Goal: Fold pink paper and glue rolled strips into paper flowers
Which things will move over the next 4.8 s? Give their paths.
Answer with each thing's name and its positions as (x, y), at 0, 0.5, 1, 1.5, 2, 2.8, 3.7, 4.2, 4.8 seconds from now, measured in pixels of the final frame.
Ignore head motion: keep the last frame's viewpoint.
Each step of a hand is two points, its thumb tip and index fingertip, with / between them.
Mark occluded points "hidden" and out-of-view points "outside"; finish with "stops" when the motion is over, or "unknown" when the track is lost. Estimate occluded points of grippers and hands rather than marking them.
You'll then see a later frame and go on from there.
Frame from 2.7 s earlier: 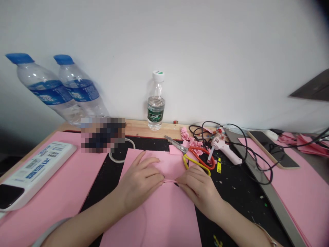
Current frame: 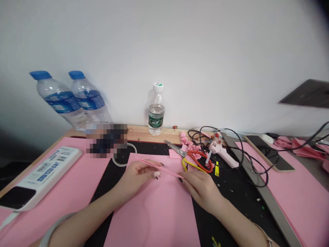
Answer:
folded pink paper strip: (161, 169) (156, 171) (150, 171) (153, 173) (155, 172) (157, 172) stops
pink hot glue gun: (219, 148) (219, 148) (218, 147) (218, 145) (190, 169) (189, 168) (194, 160) (192, 161) (187, 168)
left hand: (159, 172)/(161, 169) (158, 165)/(160, 170) (156, 161)/(158, 168) (162, 170)/(166, 173) (163, 172)/(168, 155) (162, 174)/(165, 157) (160, 174)/(161, 159) stops
right hand: (185, 179)/(178, 176) (192, 175)/(183, 170) (219, 154)/(221, 145) (210, 156)/(210, 155) (189, 177)/(185, 173) (189, 175)/(189, 177) (191, 167)/(193, 175) (189, 171)/(190, 172) (188, 177)/(192, 181)

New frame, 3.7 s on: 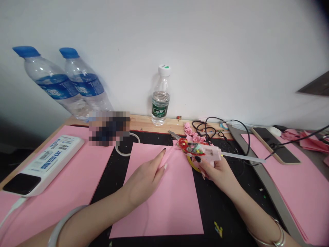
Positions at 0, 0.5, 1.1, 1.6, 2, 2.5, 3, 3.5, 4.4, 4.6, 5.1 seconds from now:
folded pink paper strip: (163, 161) (163, 161) (163, 161) (163, 160) (163, 161) (163, 161) (160, 163) (158, 168) (159, 165) stops
pink hot glue gun: (200, 151) (199, 153) (194, 159) (195, 157) (197, 154) (201, 151) (206, 149) (204, 149) (200, 150) (200, 150) (203, 149)
left hand: (166, 164)/(166, 149) (166, 164)/(165, 149) (166, 163)/(166, 148) (166, 163)/(166, 148) (165, 164)/(165, 149) (164, 164)/(166, 149) (168, 163)/(171, 164) (169, 163)/(168, 176) (169, 164)/(172, 163) (170, 164)/(171, 168) (169, 165)/(174, 166)
right hand: (197, 158)/(198, 166) (195, 162)/(195, 163) (194, 167)/(198, 172) (195, 166)/(202, 175) (195, 163)/(201, 172) (198, 160)/(201, 166) (201, 158)/(202, 165) (199, 157)/(204, 170) (196, 158)/(201, 171) (196, 159)/(200, 169) (199, 158)/(202, 168)

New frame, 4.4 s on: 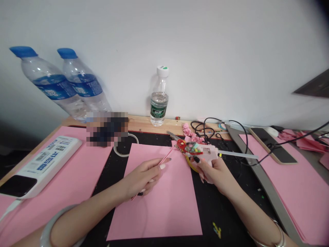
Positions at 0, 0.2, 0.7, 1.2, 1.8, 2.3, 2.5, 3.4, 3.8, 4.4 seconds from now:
pink hot glue gun: (198, 150) (198, 150) (201, 149) (197, 151) (197, 152) (194, 156) (194, 157) (196, 154) (203, 149) (219, 134)
left hand: (167, 165)/(170, 163) (168, 165)/(170, 168) (167, 165)/(172, 167) (165, 167)/(172, 166) (166, 169)/(172, 166) (165, 170)/(168, 154) (165, 170)/(168, 153) (164, 170)/(167, 153) (165, 169)/(167, 152) (163, 165)/(163, 178)
right hand: (194, 159)/(199, 172) (194, 160)/(198, 169) (197, 158)/(200, 168) (195, 161)/(200, 172) (194, 162)/(201, 173) (194, 165)/(200, 173) (194, 166)/(200, 174) (195, 164)/(199, 171) (200, 159)/(198, 158) (218, 144)/(218, 134)

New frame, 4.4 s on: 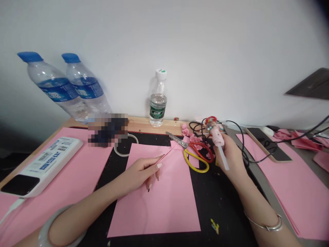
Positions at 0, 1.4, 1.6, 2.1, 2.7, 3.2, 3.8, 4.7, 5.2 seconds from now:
folded pink paper strip: (157, 163) (170, 169) (170, 169) (169, 172) (170, 172) (170, 172) (169, 174) (169, 172) (169, 171)
pink hot glue gun: (216, 134) (218, 142) stops
left hand: (162, 164)/(162, 176) (161, 170)/(166, 168) (162, 170)/(166, 168) (163, 172)/(167, 171) (163, 173)/(167, 171) (164, 173)/(167, 172) (164, 174)/(166, 176) (161, 173)/(165, 174) (161, 171)/(164, 173)
right hand: (215, 144)/(215, 133) (182, 173)/(179, 168) (181, 175)/(177, 168) (180, 175)/(176, 175) (180, 176)/(176, 176) (180, 176)/(175, 176) (178, 176)/(174, 175) (181, 175)/(176, 174) (182, 174)/(179, 172)

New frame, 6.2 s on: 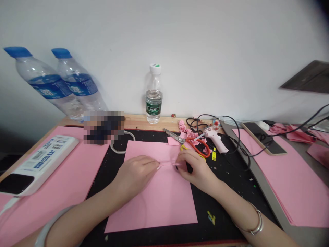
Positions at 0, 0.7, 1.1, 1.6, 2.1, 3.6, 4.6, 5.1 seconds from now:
folded pink paper strip: (166, 164) (165, 164) (165, 164) (165, 165) (165, 164) (151, 152) (152, 158) (153, 158)
pink hot glue gun: (214, 137) (214, 137) (214, 137) (214, 137) (214, 137) (221, 131) (191, 149) (188, 151)
left hand: (158, 166)/(161, 167) (158, 166)/(161, 167) (158, 166)/(161, 167) (157, 166)/(161, 168) (157, 166)/(161, 167) (153, 156)/(161, 144) (156, 161)/(162, 147) (155, 160)/(162, 144)
right hand: (181, 167)/(178, 165) (181, 166)/(176, 165) (181, 164)/(175, 165) (183, 165)/(176, 168) (182, 164)/(176, 166) (209, 142)/(210, 139) (188, 157)/(185, 154) (187, 160)/(183, 157)

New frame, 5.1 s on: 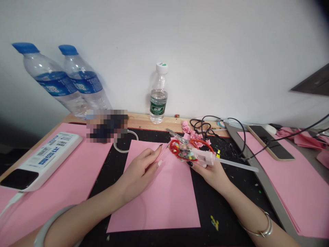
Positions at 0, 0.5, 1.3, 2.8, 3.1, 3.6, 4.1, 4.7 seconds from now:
pink hot glue gun: (193, 154) (190, 157) (195, 150) (195, 149) (194, 150) (188, 157) (185, 160) (187, 158)
right hand: (191, 162)/(187, 159) (189, 164)/(188, 167) (192, 158)/(189, 153) (193, 157)/(194, 160) (192, 158)/(191, 158) (187, 165)/(183, 163) stops

